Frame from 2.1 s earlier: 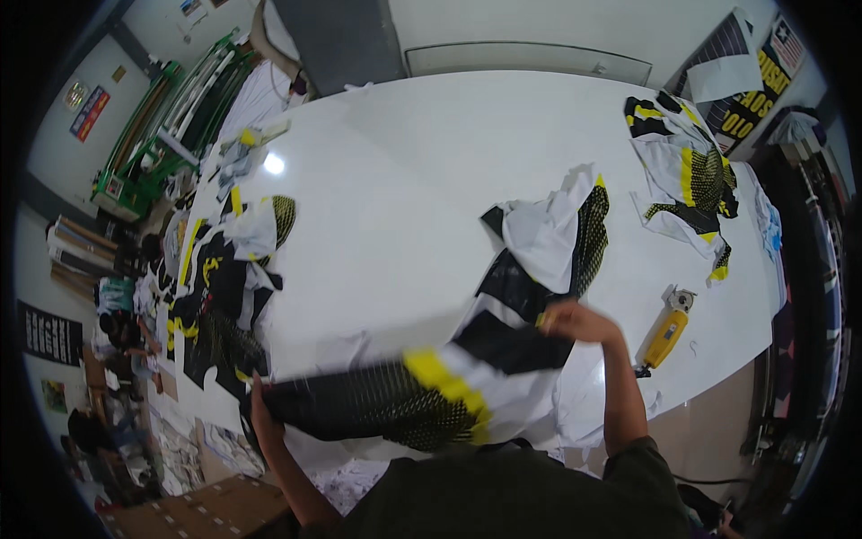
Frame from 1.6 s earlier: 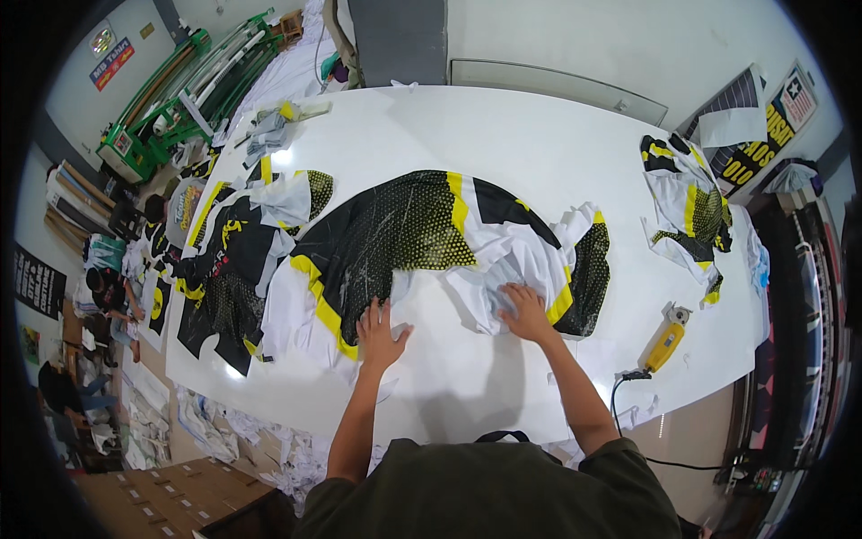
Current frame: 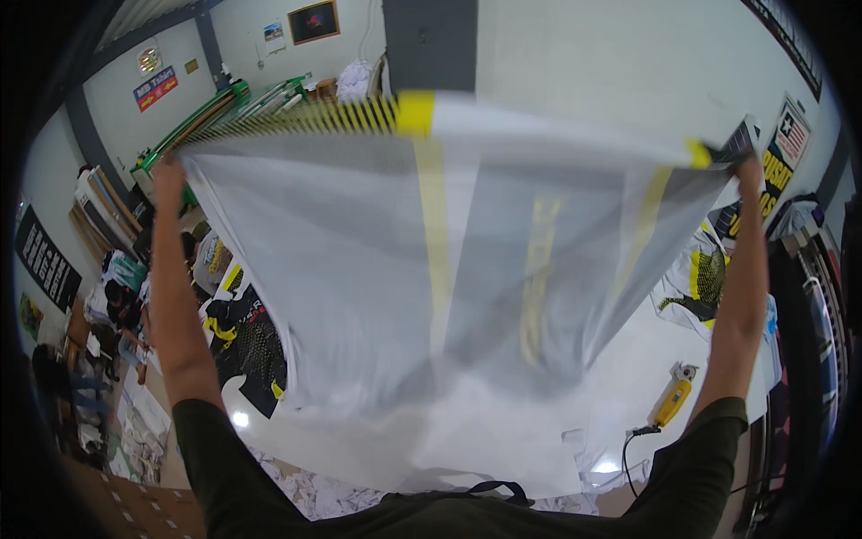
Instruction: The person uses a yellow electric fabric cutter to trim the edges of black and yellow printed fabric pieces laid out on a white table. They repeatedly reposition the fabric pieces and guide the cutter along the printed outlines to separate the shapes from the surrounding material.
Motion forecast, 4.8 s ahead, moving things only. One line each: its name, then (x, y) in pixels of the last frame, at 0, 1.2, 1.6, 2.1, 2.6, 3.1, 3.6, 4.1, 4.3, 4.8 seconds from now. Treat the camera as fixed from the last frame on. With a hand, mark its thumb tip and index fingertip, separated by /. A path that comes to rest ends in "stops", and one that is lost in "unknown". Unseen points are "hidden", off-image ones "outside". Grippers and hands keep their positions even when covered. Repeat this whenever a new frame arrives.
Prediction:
black and yellow printed fabric with SUR-RON jersey panel: (431, 249) (453, 287) (450, 287) (450, 316) (421, 346) stops
yellow electric fabric cutter: (673, 398) (673, 398) (673, 398) (673, 398) (673, 398) (660, 405) (661, 437) (533, 491) (525, 481) (520, 459)
left hand: (180, 149)/(176, 151) (301, 351)/(302, 337) (364, 354)/(347, 330) (366, 406)/(339, 374) (369, 443)/(338, 415) (380, 438)/(342, 407) (380, 434)/(343, 405) (391, 437)/(358, 401) unknown
right hand: (721, 184)/(727, 173) (679, 345)/(683, 329) (573, 367)/(579, 349) (594, 397)/(598, 383) (636, 400)/(648, 391) (658, 403)/(653, 414) (663, 443)/(657, 439) (527, 509)/(551, 492) (518, 500)/(540, 488) (513, 478)/(534, 470)

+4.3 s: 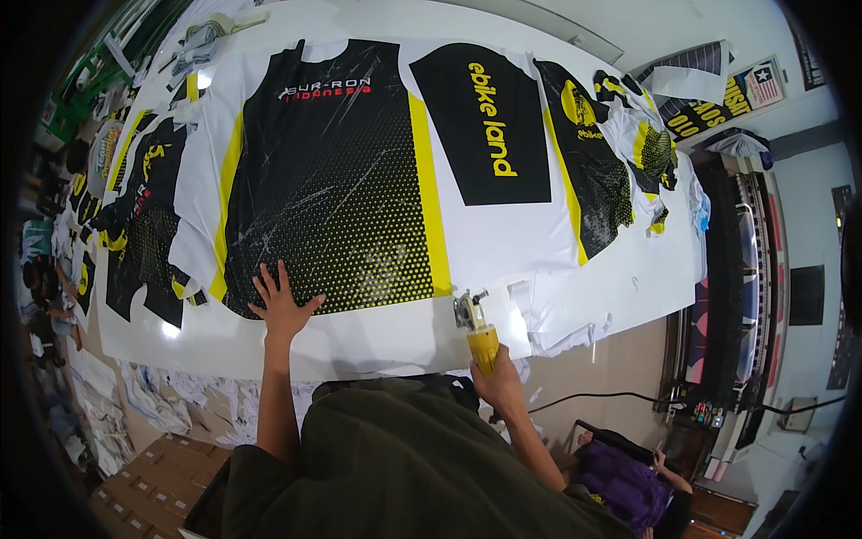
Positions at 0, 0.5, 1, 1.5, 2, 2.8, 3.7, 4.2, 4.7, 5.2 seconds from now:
black and yellow printed fabric with SUR-RON jersey panel: (350, 178) (350, 178) (350, 178) (350, 178) (350, 178) (350, 178) (350, 178) (302, 194) (295, 205) (292, 204)
yellow electric fabric cutter: (482, 342) (474, 316) (464, 252) (456, 184) (447, 130) (439, 90) (420, 47) (483, 104) (478, 280) (426, 234)
black and yellow fabric piece with ebike land print: hidden hidden hidden hidden hidden hidden hidden (534, 138) (560, 199) (560, 199)
right hand: (476, 365)/(497, 349) (467, 337)/(489, 327) (460, 277)/(481, 270) (451, 209)/(474, 203) (444, 154)/(466, 148) (438, 112)/(460, 105) (416, 60)/(439, 55) (480, 112)/(490, 117) (484, 302)/(500, 280) (431, 259)/(452, 245)

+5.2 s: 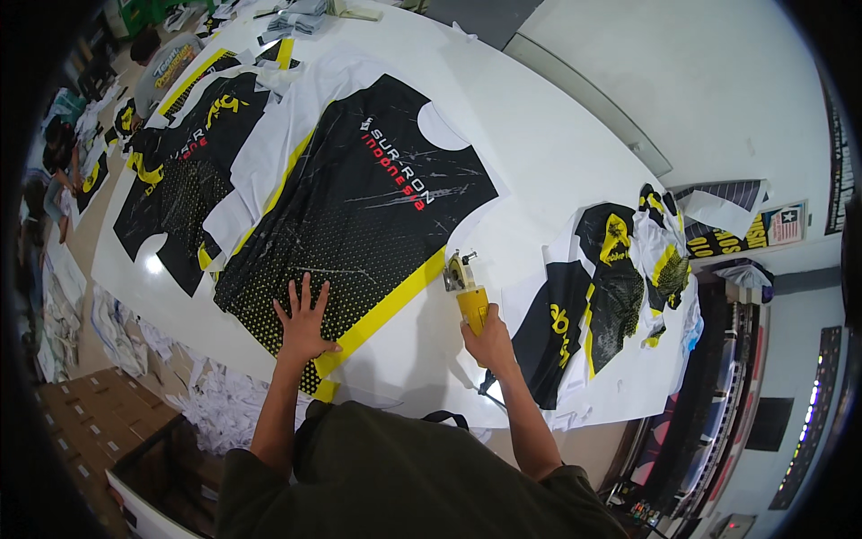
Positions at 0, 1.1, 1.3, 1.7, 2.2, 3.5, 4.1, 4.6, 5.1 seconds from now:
black and yellow printed fabric with SUR-RON jersey panel: (347, 226) (347, 226) (347, 226) (347, 226) (347, 226) (315, 226) (299, 241) (299, 241) (302, 234)
yellow electric fabric cutter: (471, 303) (462, 271) (465, 265) (475, 250) (491, 233) (514, 288) (432, 390) (424, 365) (468, 406)
right hand: (465, 324)/(486, 317) (447, 286)/(472, 289) (449, 277)/(473, 281) (455, 255)/(485, 264) (473, 233)/(502, 246) (499, 298)/(523, 301) (422, 409)/(448, 398) (414, 386)/(440, 377) (453, 421)/(476, 418)

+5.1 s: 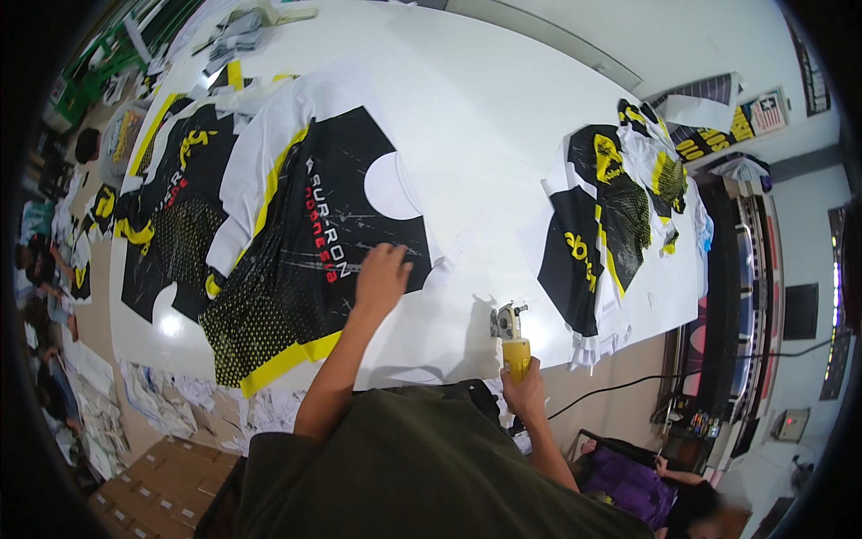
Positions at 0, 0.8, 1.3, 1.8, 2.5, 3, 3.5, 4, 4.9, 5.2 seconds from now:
black and yellow printed fabric with SUR-RON jersey panel: (307, 236) (314, 235) (302, 239) (302, 239) (302, 239) (301, 254) (304, 266) (304, 266) (304, 266) (303, 288)
yellow electric fabric cutter: (515, 353) (506, 346) (459, 334) (455, 316) (448, 256) (455, 255) (447, 296) (432, 245) (400, 157) (411, 119)
left hand: (410, 271)/(403, 250) (375, 285)/(357, 244) (363, 307)/(331, 253) unknown
right hand: (505, 372)/(525, 363) (501, 370)/(521, 357) (454, 356)/(474, 345) (449, 338)/(472, 329) (443, 280)/(466, 272) (453, 281)/(474, 269) (447, 320)/(468, 305) (430, 270)/(452, 256) (398, 177)/(420, 161) (402, 133)/(429, 127)

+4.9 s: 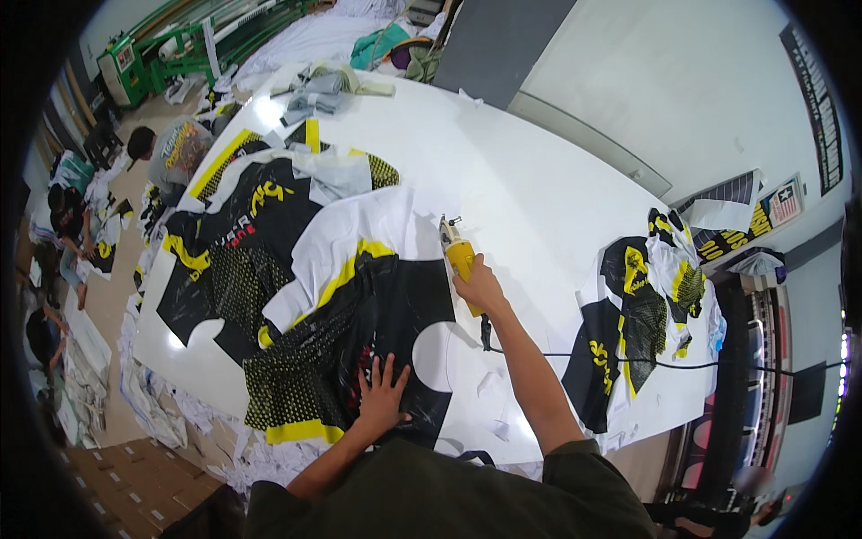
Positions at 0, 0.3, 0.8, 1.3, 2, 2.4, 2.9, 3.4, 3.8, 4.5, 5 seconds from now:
black and yellow printed fabric with SUR-RON jersey panel: (353, 337) (350, 357) (429, 354) (531, 368) (472, 217) (451, 251) (432, 263) stops
yellow electric fabric cutter: (461, 257) (476, 225) (601, 321) (642, 376) (581, 377) (557, 399) (536, 406) (528, 382) (525, 371) (521, 349) (514, 337)
left hand: (407, 421)/(409, 372) (403, 424)/(401, 407) (485, 385)/(480, 350) (551, 347)/(560, 329) (470, 329)/(447, 285) (405, 352)/(385, 309) (401, 393)/(381, 333) (394, 395)/(378, 332) unknown
right hand: (456, 276)/(477, 264) (467, 237)/(490, 234) (593, 334)/(599, 331) (632, 383)/(637, 381) (576, 389)/(585, 385) (552, 413)/(566, 405) (535, 424)/(550, 411) (526, 402)/(542, 390) (525, 390)/(541, 377) (526, 370)/(536, 351) (525, 357)/(531, 333)

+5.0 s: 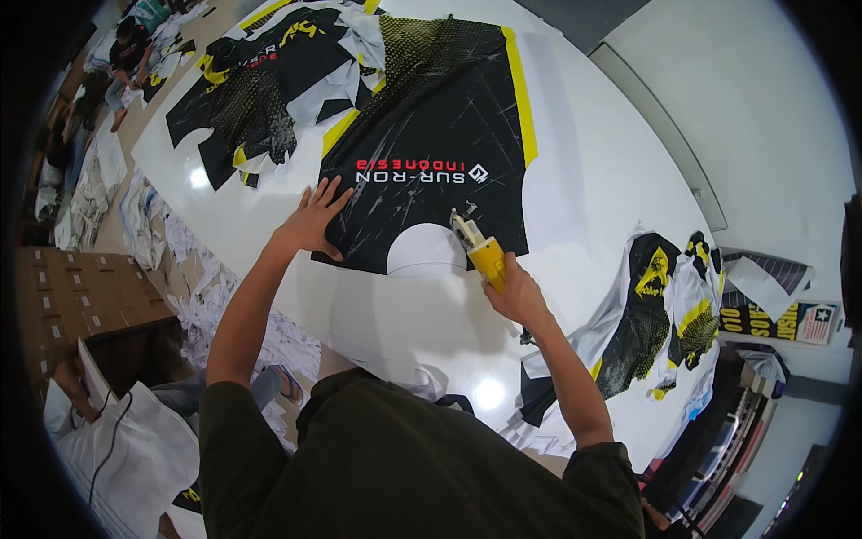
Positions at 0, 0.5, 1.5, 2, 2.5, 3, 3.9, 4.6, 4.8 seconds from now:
yellow electric fabric cutter: (486, 257) (480, 244) (466, 237) (461, 237) (474, 264) (410, 364) (407, 317) (404, 302) (401, 296)
right hand: (488, 286)/(507, 263) (485, 271)/(500, 245) (475, 262)/(488, 236) (471, 264)/(483, 231) (478, 292)/(495, 270) (396, 381)/(425, 379) (393, 338)/(422, 335) (385, 322)/(415, 323) (382, 313)/(411, 318)

